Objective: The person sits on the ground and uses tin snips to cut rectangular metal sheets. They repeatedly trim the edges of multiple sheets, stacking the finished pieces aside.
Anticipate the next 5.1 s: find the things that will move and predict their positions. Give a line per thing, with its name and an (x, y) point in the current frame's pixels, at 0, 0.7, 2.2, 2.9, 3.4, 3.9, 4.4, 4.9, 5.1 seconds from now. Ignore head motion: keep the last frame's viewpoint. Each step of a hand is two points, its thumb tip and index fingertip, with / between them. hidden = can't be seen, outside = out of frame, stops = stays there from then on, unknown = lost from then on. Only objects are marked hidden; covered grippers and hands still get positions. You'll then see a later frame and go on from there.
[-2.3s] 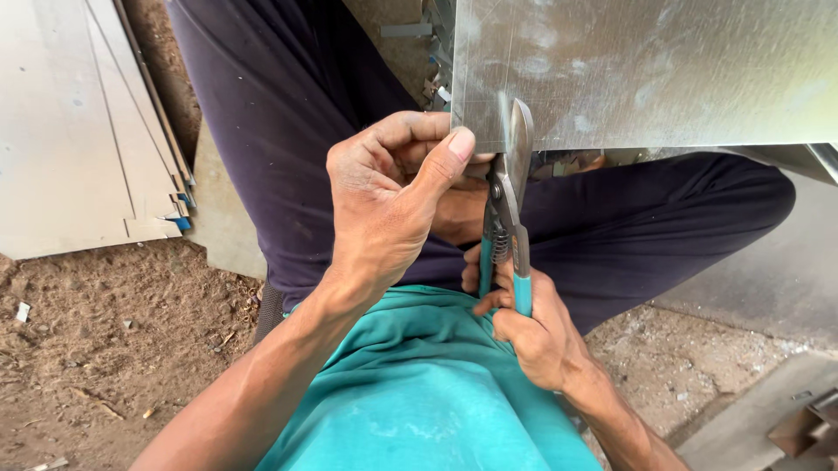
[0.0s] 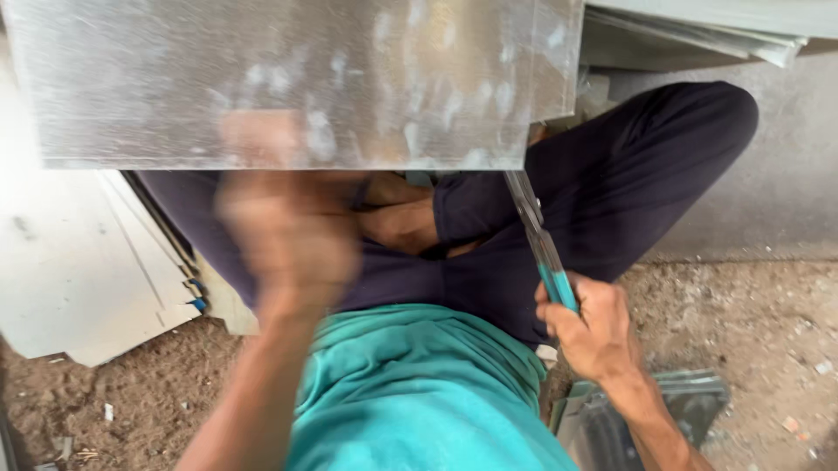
tin snips with teal handles: (541, 242) (428, 207) (537, 191) (564, 186) (570, 182) (515, 184) (534, 179) (528, 213) (499, 233)
scratched metal sheet: (301, 81) outside (322, 118) (318, 94) outside outside outside stops
left hand: (300, 139)/(299, 116) (346, 153)/(356, 144) (515, 119)/(514, 104) (497, 74)/(496, 67) (445, 115)/(448, 73) (363, 7)/outside outside (200, 45)/(177, 5) (50, 247)/(59, 236)
right hand: (552, 307)/(547, 306) (455, 314)/(427, 253) (501, 284)/(491, 228) (579, 254)/(578, 250) (546, 259)/(532, 240) (520, 265)/(505, 251) (527, 253)/(513, 241) (555, 251)/(557, 249) (529, 247)/(532, 241)

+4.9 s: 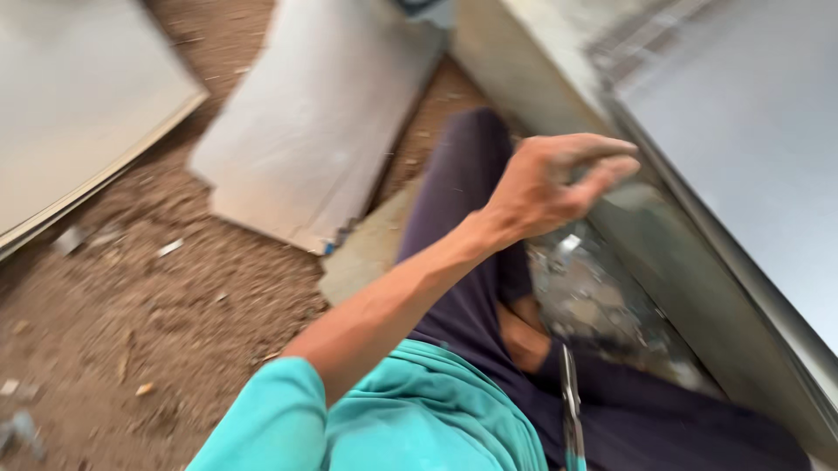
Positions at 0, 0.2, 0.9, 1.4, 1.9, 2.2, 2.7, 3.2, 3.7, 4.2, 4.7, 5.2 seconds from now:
tin snips with teal handles: (571, 408) (544, 398) hidden hidden (557, 348) stops
bunch of plain metal sheets: (79, 105) (79, 105) outside (172, 238) (339, 224) (644, 208) outside (828, 207) (723, 153) stops
bunch of shiny metal sheets: hidden hidden hidden (274, 179) (274, 179) (274, 179) (274, 179) (274, 179) (274, 179) outside outside outside
left hand: (604, 165)/(608, 140) (351, 117)/(361, 118) (19, 136)/(42, 141) (284, 345)/(303, 351) (254, 346)/(262, 345) (441, 310)/(448, 297) (796, 230)/(771, 199) (821, 295)/outside (571, 252)/(603, 255) (85, 137)/(124, 138) (75, 142)/(102, 143) (46, 134)/(64, 135)
right hand: (559, 453)/(557, 452) (545, 431)/(546, 428) (442, 359)/(452, 339) (268, 270)/(276, 262) (440, 350)/(448, 341) (732, 427)/(742, 402) outside (816, 364)/outside (577, 304)/(584, 285) (501, 289)/(503, 266) (555, 292)/(560, 272) (549, 295)/(556, 271)

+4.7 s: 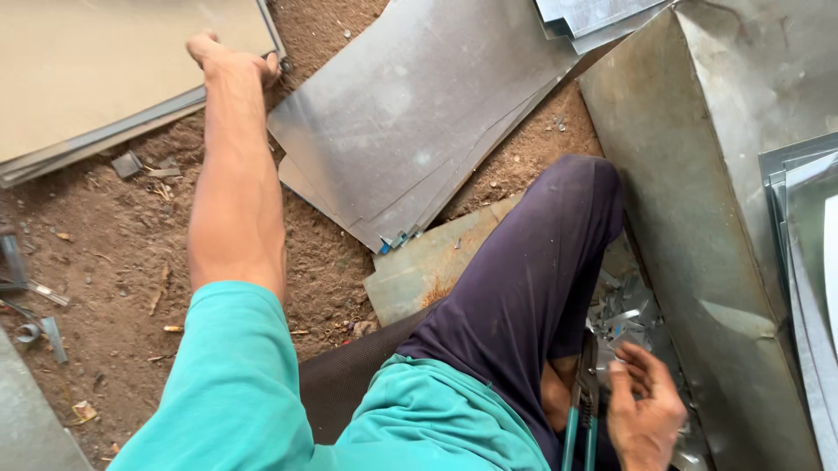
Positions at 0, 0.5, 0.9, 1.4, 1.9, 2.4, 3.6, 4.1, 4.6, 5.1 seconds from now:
bunch of shiny metal sheets: (118, 65) (68, 43) (120, 145) (394, 257) outside outside (801, 381) stops
bunch of metal sheets with printed lettering: hidden hidden (412, 158) (412, 158) (412, 158) (412, 158) (112, 154) (101, 127) (48, 161) (284, 300)
left hand: (222, 40)/(243, 49) (203, 24)/(216, 30) (265, 239)/(268, 234) (286, 330)/(321, 325) (486, 316)/(487, 314) outside (247, 114)/(254, 129) (219, 74)/(234, 79) (151, 121)/(165, 119) (358, 377)/(376, 360)
right hand: (617, 367)/(629, 350) (616, 370)/(630, 350) (440, 278)/(425, 254) (470, 349)/(466, 327) outside outside (614, 389)/(627, 372) (563, 395)/(575, 371) (574, 416)/(581, 391) (399, 352)/(391, 332)

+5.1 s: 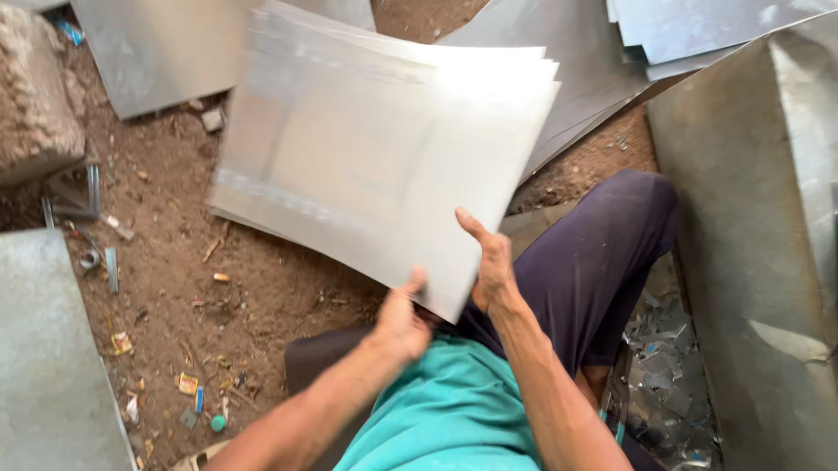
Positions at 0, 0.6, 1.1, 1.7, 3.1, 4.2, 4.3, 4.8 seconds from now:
bunch of metal sheets with printed lettering: (380, 157) (487, 195) outside outside outside stops
smudged metal sheet: (170, 46) (170, 46) (170, 46) (170, 46) (269, 14) outside outside outside
left hand: (416, 262)/(430, 262) (379, 258)/(386, 256) (584, 298)/(587, 298) outside (340, 36)/(344, 37) outside outside outside
right hand: (464, 221)/(456, 217) (572, 286)/(570, 273) outside outside (673, 435)/(684, 422) outside outside outside

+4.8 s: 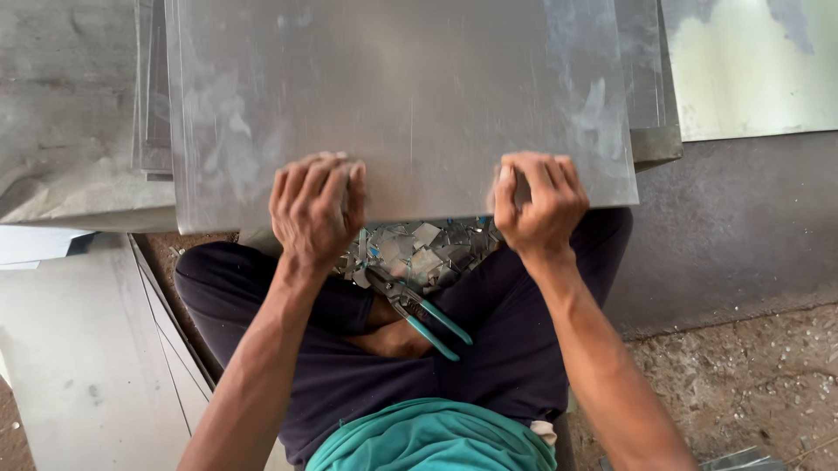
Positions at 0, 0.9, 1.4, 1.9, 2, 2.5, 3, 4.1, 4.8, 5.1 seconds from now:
tin snips with teal handles: (410, 307) (410, 307) (425, 280) (547, 343) (590, 321) (477, 309) (456, 288) (499, 296) (512, 272) (548, 280)
smudged metal sheet: (399, 98) (453, 131) (453, 131) (459, 113) (459, 114) (450, 116) (444, 144) (328, 239) (314, 223) (315, 220)
left hand: (358, 168)/(349, 169) (534, 351)/(545, 331) (357, 180)/(332, 141) (291, 249)/(285, 246) (306, 249)/(316, 251) (353, 256)/(358, 244) (349, 251)/(359, 242) (449, 234)/(453, 228) (409, 203)/(414, 218) (457, 241)/(465, 231)
right hand: (509, 164)/(509, 158) (441, 280)/(450, 261) (429, 299)/(457, 305) (556, 406)/(530, 378) (569, 402)/(543, 365) (484, 395)/(455, 349) (451, 359)/(431, 332) (489, 365)/(471, 325) (523, 314)/(522, 313) (526, 334)/(522, 332)

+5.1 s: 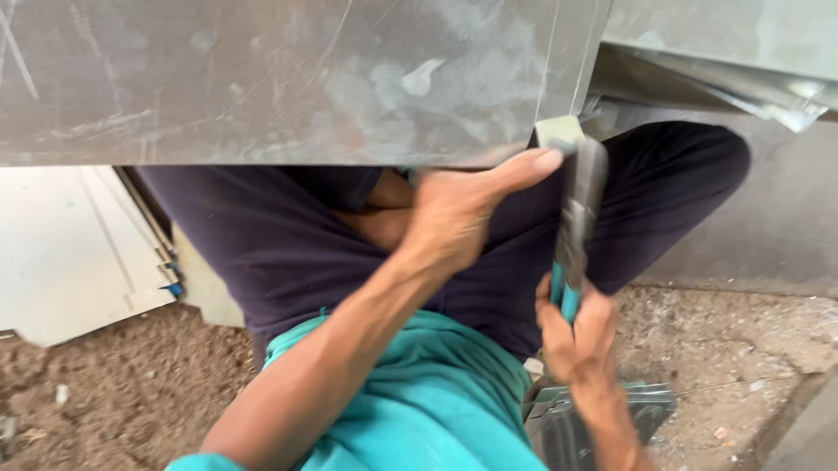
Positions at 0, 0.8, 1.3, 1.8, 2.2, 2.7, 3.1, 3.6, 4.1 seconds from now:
tin snips with teal handles: (575, 235) (431, 224) (431, 219) (503, 263) (537, 252) (552, 243) (553, 274) (554, 258) (452, 213)
smudged metal sheet: (295, 81) (470, 45) (454, 53) (454, 66) (369, 79) (391, 98) (320, 93) (393, 54) (501, 35)
left hand: (506, 175)/(514, 161) (312, 170)/(323, 149) (311, 180)/(324, 163) (359, 89)/(389, 139) (540, 176)/(534, 162) (560, 173)/(551, 158) (565, 168)/(543, 165) (173, 122)/(195, 123) (357, 143)/(368, 137)
right hand: (541, 298)/(534, 292) (443, 334)/(414, 276) (450, 309)/(424, 282) (514, 335)/(489, 294) (500, 340)/(489, 282) (512, 301)/(502, 295) (541, 323)/(530, 314) (536, 325)/(528, 320) (460, 318)/(432, 256)

